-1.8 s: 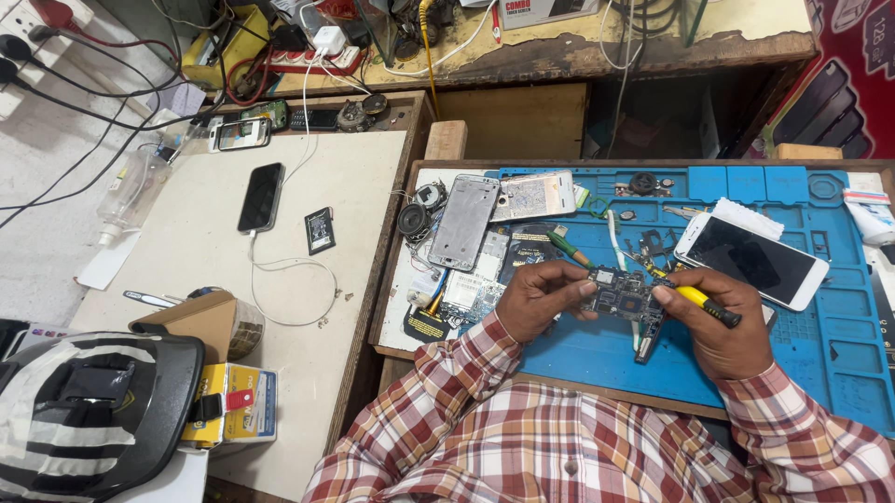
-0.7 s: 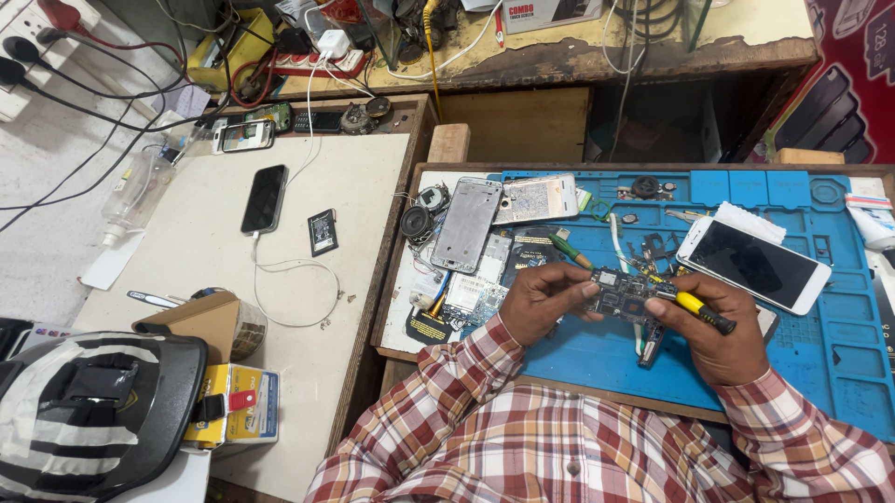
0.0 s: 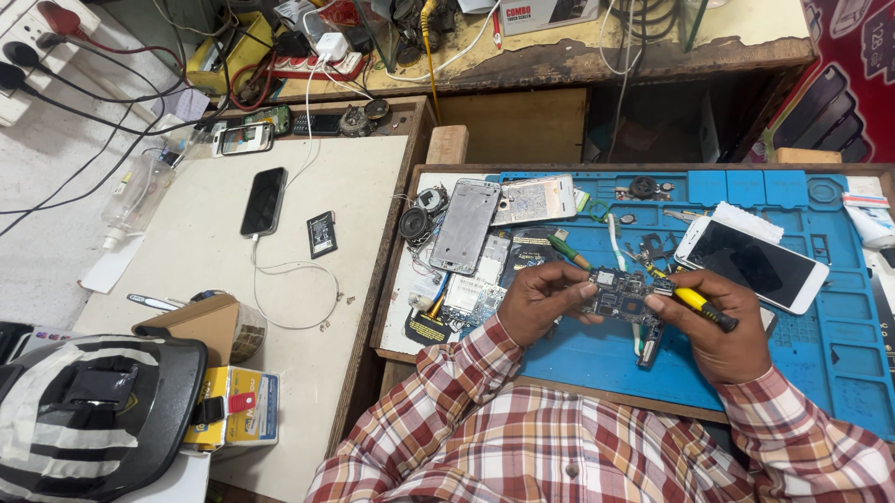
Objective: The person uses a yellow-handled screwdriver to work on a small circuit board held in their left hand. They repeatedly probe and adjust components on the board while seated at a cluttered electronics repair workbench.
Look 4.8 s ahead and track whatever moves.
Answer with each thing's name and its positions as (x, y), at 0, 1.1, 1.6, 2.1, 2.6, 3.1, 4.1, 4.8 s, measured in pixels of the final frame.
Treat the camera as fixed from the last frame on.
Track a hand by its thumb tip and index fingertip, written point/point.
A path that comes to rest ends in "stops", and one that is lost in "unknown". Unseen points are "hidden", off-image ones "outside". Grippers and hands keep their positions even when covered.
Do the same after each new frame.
small blue circuit board: (628, 298) (604, 274) (602, 271) (602, 272) (607, 280) stops
yellow and black screwdriver: (687, 296) (713, 291) (691, 301) (691, 298) (703, 295) (700, 291) (704, 290) (648, 321)
left hand: (586, 289)/(594, 286) (598, 307)/(581, 243) (600, 302)/(582, 240) (598, 306)/(581, 242) (601, 314)/(586, 248) (600, 313)/(586, 247) (597, 310)/(582, 247) (601, 317)/(587, 248)
right hand: (658, 304)/(660, 289) (693, 282)/(675, 263) (680, 298)/(671, 278) (671, 299)/(670, 278) (683, 291)/(678, 278) (681, 283)/(669, 269) (688, 278)/(682, 274) (625, 316)/(626, 295)

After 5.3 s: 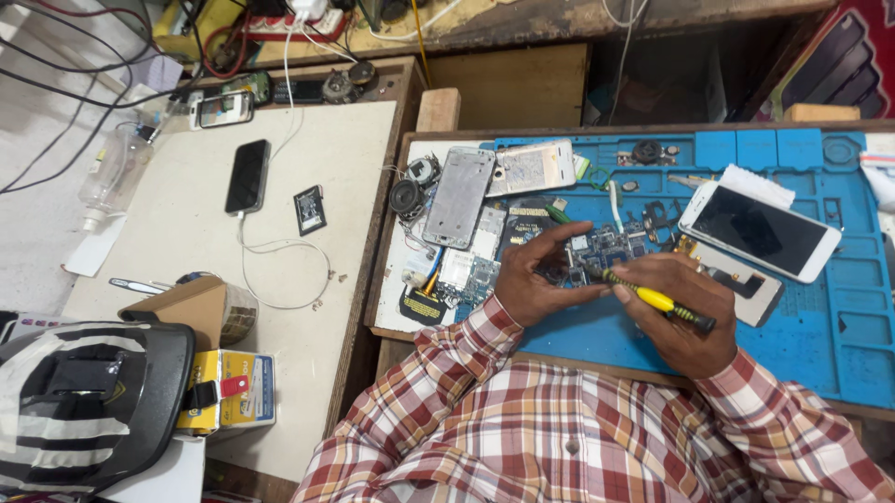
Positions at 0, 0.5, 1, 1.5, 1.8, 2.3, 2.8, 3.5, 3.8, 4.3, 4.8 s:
yellow and black screwdriver: (645, 293) (648, 295) (646, 294) (650, 305) (655, 308) (711, 269) (711, 265) (716, 262) (702, 271) (693, 273) (692, 272)
right hand: (623, 294)/(621, 274) (627, 296)/(622, 279) (626, 295)/(623, 277) (629, 304)/(625, 291) (632, 309)/(626, 293) (681, 261)/(675, 249) (686, 258)/(677, 249) (692, 252)/(681, 239) (677, 260)/(663, 247) (666, 264)/(655, 248) (666, 265)/(655, 247)

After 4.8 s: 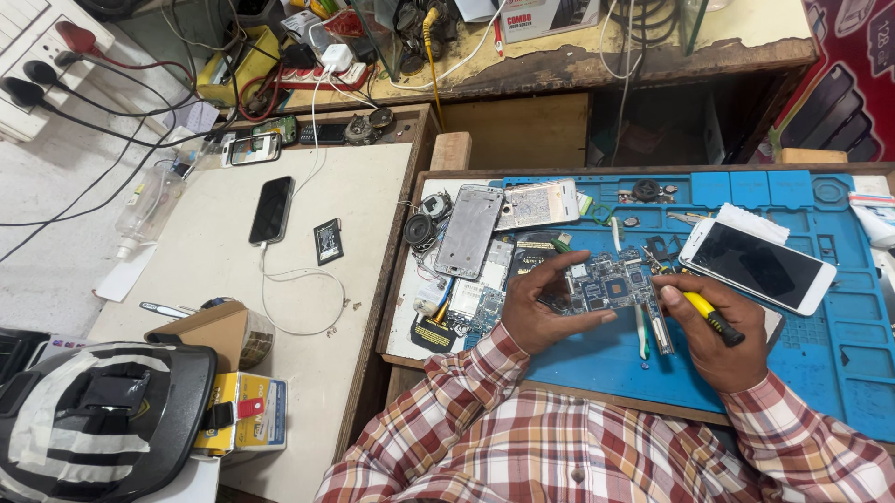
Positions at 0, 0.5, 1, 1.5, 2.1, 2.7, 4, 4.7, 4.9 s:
yellow and black screwdriver: (696, 302) (696, 302) (695, 301) (694, 302) (693, 302) (712, 290) (713, 304) stops
right hand: (670, 295)/(660, 278) (671, 295)/(661, 278) (671, 295)/(661, 278) (666, 297)/(658, 280) (666, 297)/(659, 280) (702, 285)/(678, 266) (688, 296)/(678, 281) stops

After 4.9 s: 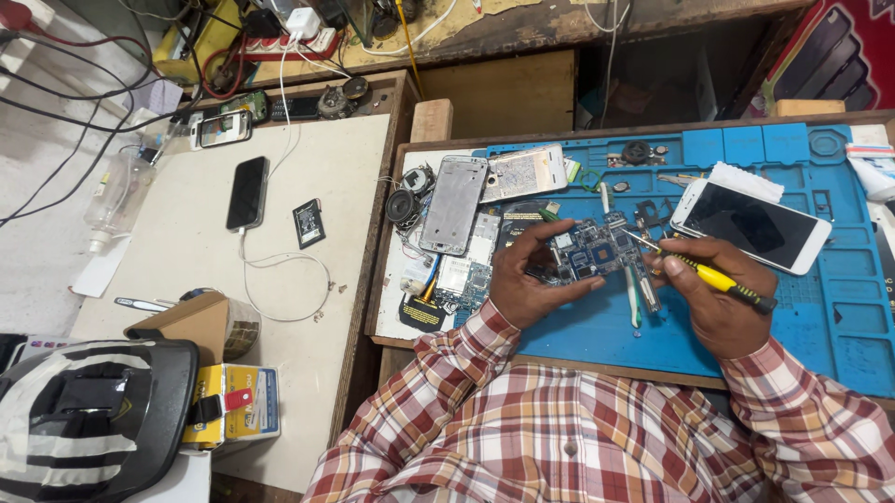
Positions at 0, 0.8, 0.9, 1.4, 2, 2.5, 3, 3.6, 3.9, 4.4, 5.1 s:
small blue circuit board: (597, 250) (598, 251) (596, 251) (594, 248) (594, 247) (611, 243) (615, 242) (616, 245) (635, 277) (633, 275) (617, 248)
left hand: (596, 289)/(574, 222) (594, 287)/(572, 219) (593, 287)/(571, 219) (593, 286)/(570, 218) (592, 285)/(570, 217) (579, 273)/(566, 205) (564, 248)/(574, 236) (566, 253)/(574, 247) (587, 279)/(596, 273) (587, 279)/(595, 271) (569, 254)/(573, 250)
right hand: (673, 263)/(666, 246) (684, 250)/(678, 234) (681, 252)/(673, 236) (671, 263)/(662, 246) (674, 253)/(662, 241) (656, 261)/(643, 266) (661, 258)/(646, 262) (661, 264)/(648, 260) (668, 258)/(657, 256) (652, 275)/(653, 263) (656, 264)/(645, 265)

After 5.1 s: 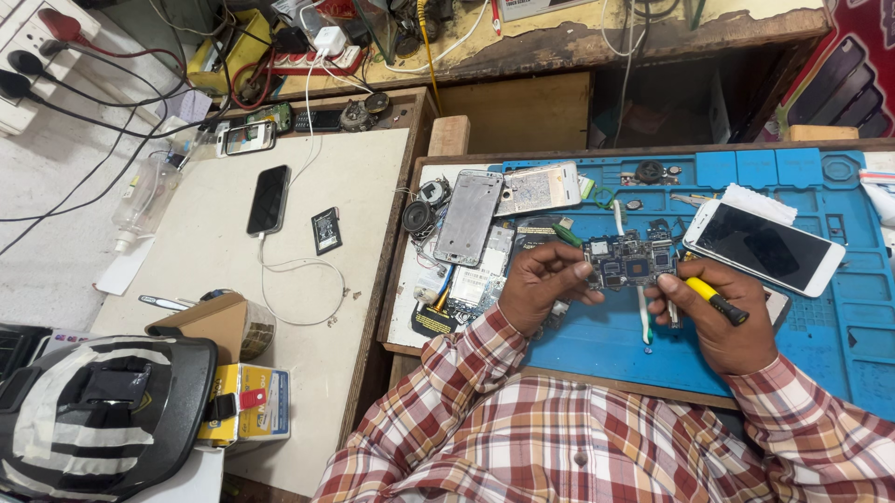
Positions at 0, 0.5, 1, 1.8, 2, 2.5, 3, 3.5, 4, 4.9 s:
small blue circuit board: (631, 264) (625, 268) (622, 272) (620, 267) (624, 266) (626, 269) (633, 288) (636, 295) stops
left hand: (583, 269)/(587, 264) (576, 258)/(585, 257) (577, 257)/(584, 264) (574, 254)/(579, 259) (576, 259)/(586, 254) (584, 273)/(578, 279) (597, 290)/(587, 294) (607, 305)/(593, 306) (604, 303)/(592, 306) (600, 297)/(592, 302)
right hand: (669, 281)/(658, 281) (666, 284)/(656, 287) (661, 288)/(652, 291) (664, 285)/(651, 293) (670, 280)/(657, 286) (669, 283)/(658, 289) (673, 283)/(664, 285) (673, 284)/(661, 299) (661, 288)/(660, 307) (664, 290)/(653, 298)

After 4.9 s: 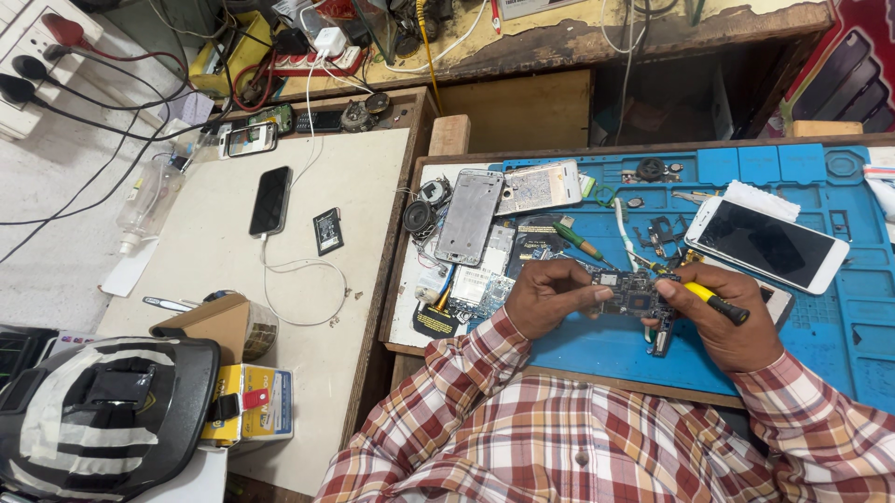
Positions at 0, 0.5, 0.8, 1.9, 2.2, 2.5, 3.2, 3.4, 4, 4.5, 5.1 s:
small blue circuit board: (635, 295) (635, 292) (636, 293) (645, 293) (644, 294) (630, 266) (632, 269) (633, 266) (632, 269) (633, 270) (625, 263)
yellow and black screwdriver: (698, 291) (693, 290) (695, 289) (699, 282) (700, 283) (733, 278) (658, 308) (664, 305) (673, 308) (675, 315) (721, 262)
left hand: (601, 295)/(592, 300) (601, 293)/(594, 293) (606, 307)/(593, 272) (620, 338)/(622, 257) (619, 335)/(619, 256) (614, 308)/(597, 237) (615, 313)/(600, 239) (617, 314)/(601, 239) (614, 313)/(599, 239) (615, 313)/(601, 240) (607, 301)/(593, 231)
right hand: (664, 287)/(654, 295) (657, 293)/(659, 303) (659, 289)/(659, 297) (672, 280)/(664, 281) (671, 277)/(661, 277) (730, 274)/(711, 242) (650, 315)/(647, 291) (653, 311)/(652, 289) (663, 307)/(657, 294) (665, 313)/(658, 300) (715, 254)/(695, 243)

